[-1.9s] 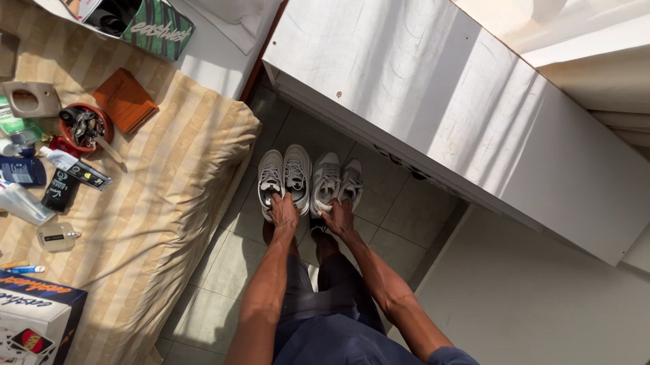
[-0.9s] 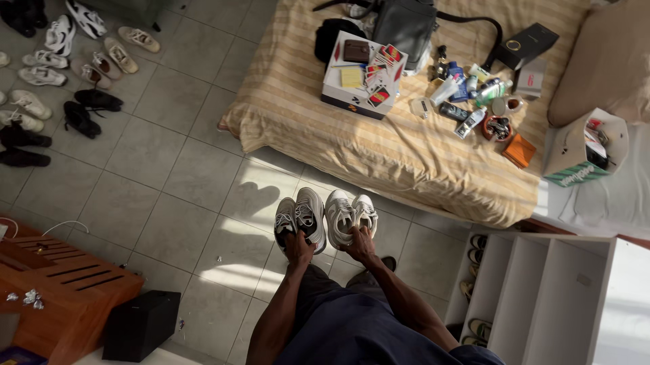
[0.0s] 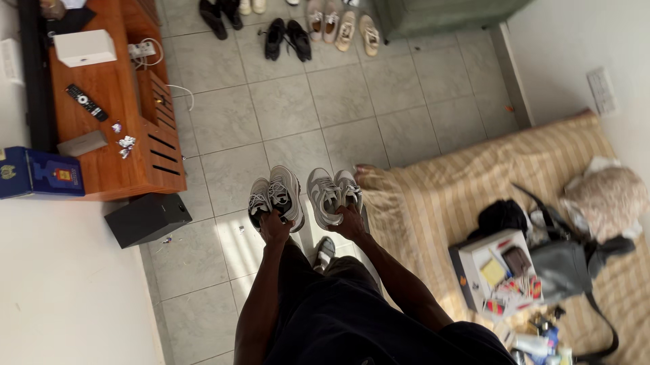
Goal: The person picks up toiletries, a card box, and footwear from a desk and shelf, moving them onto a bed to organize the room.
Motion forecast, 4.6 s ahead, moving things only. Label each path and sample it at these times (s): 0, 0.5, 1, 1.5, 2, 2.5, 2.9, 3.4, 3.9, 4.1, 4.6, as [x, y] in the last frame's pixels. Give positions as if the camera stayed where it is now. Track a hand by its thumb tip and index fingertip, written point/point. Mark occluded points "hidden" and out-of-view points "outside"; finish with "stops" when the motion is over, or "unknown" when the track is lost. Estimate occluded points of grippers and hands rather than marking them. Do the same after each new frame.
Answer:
pair of white and black sneakers: [275, 200] [244, 157] [219, 116] [205, 79] [217, 71] stops
pair of light grey sneakers: [334, 196] [295, 143] [268, 103] [253, 65] stops
left hand: [295, 222]/[280, 212] [248, 143]/[233, 136] [209, 77]/[198, 73] [197, 37]/[185, 30] [208, 33]/[204, 33] [213, 43]/[209, 37] [244, 89]/[248, 79] [265, 210]/[277, 204] [271, 292]/[284, 290] [282, 320]/[294, 317] outside
right hand: [326, 229]/[336, 212] [273, 143]/[280, 127] [233, 71]/[240, 59] [223, 27]/[224, 8] [210, 24]/[219, 6] [214, 28]/[238, 22] [250, 79]/[278, 89] [274, 218]/[288, 246] [272, 319]/[264, 349] [282, 341]/outside outside

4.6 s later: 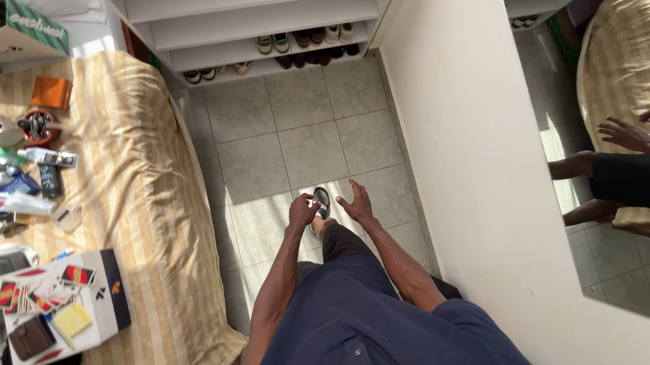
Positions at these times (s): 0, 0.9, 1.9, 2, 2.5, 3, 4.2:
pair of cream and green sneakers: [272, 44] [272, 44] hidden hidden [267, 99] [281, 163] [310, 351]
pair of brown boat shoes: [309, 36] [309, 36] hidden hidden [295, 71] [268, 116] [260, 346]
left hand: [321, 202]/[312, 196] [305, 88]/[296, 83] [293, 65]/[284, 59] [293, 67]/[285, 63] [295, 89]/[285, 94] [301, 128]/[297, 143] [300, 357]/outside
right hand: [333, 197]/[348, 176] [315, 69]/[325, 52] [313, 68]/[316, 66] [311, 70]/[314, 70] [303, 77]/[304, 68] [302, 110]/[290, 104] [279, 354]/[265, 364]

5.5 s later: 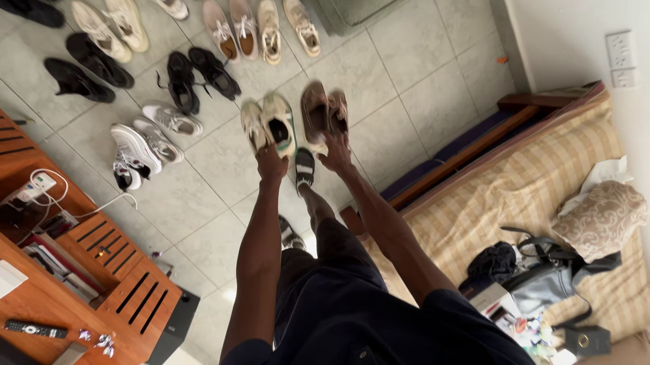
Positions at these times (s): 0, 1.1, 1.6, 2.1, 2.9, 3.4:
pair of cream and green sneakers: [268, 126] [277, 102] [277, 102] hidden hidden hidden
pair of brown boat shoes: [325, 116] [314, 90] [314, 90] hidden hidden hidden
left hand: [289, 155]/[276, 142] [318, 224]/[320, 209] [310, 346]/[319, 335] outside outside outside
right hand: [316, 157]/[323, 131] [326, 227]/[351, 223] outside outside outside outside

